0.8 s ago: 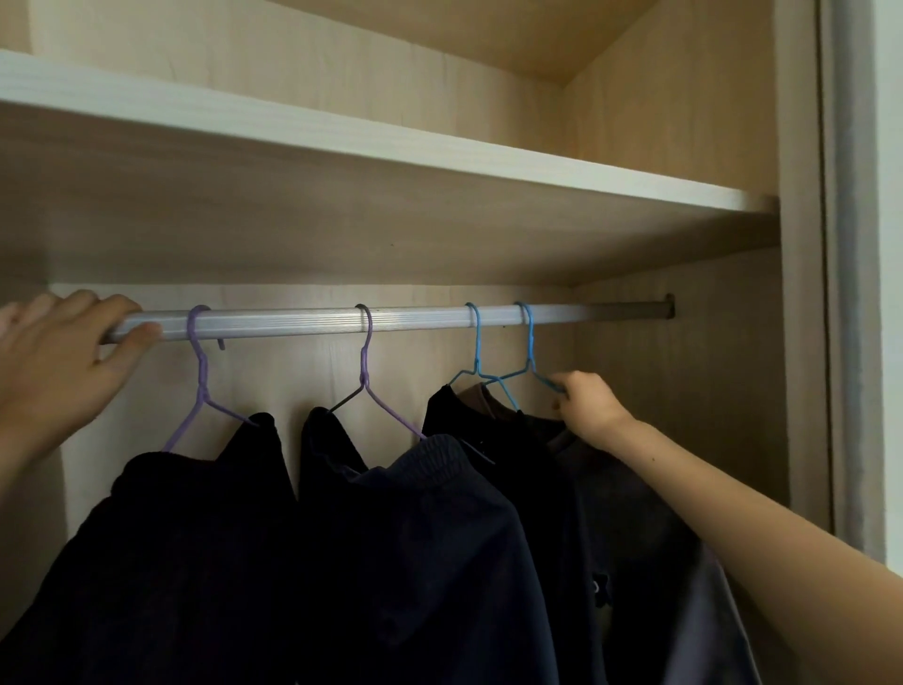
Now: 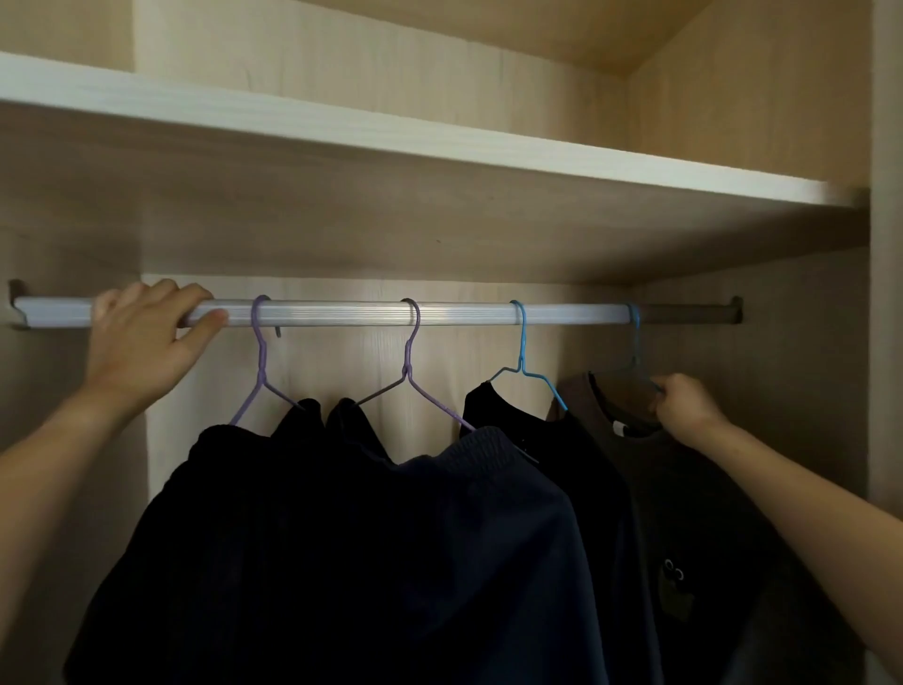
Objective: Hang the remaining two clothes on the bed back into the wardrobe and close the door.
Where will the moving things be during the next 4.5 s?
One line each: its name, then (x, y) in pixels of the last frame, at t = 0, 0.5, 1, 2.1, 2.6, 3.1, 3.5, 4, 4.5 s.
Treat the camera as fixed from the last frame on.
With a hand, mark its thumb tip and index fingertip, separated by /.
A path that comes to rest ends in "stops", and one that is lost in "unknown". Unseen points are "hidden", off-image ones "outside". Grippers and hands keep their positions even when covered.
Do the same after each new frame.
gray-brown shirt on a blue hanger: (698, 551) (705, 584) (709, 650) (709, 650) (709, 650) hidden hidden hidden hidden
left hand: (220, 309)/(207, 316) (214, 304)/(211, 298) outside outside outside outside unknown
right hand: (665, 402)/(647, 403) (646, 385)/(641, 371) outside outside outside outside outside outside unknown

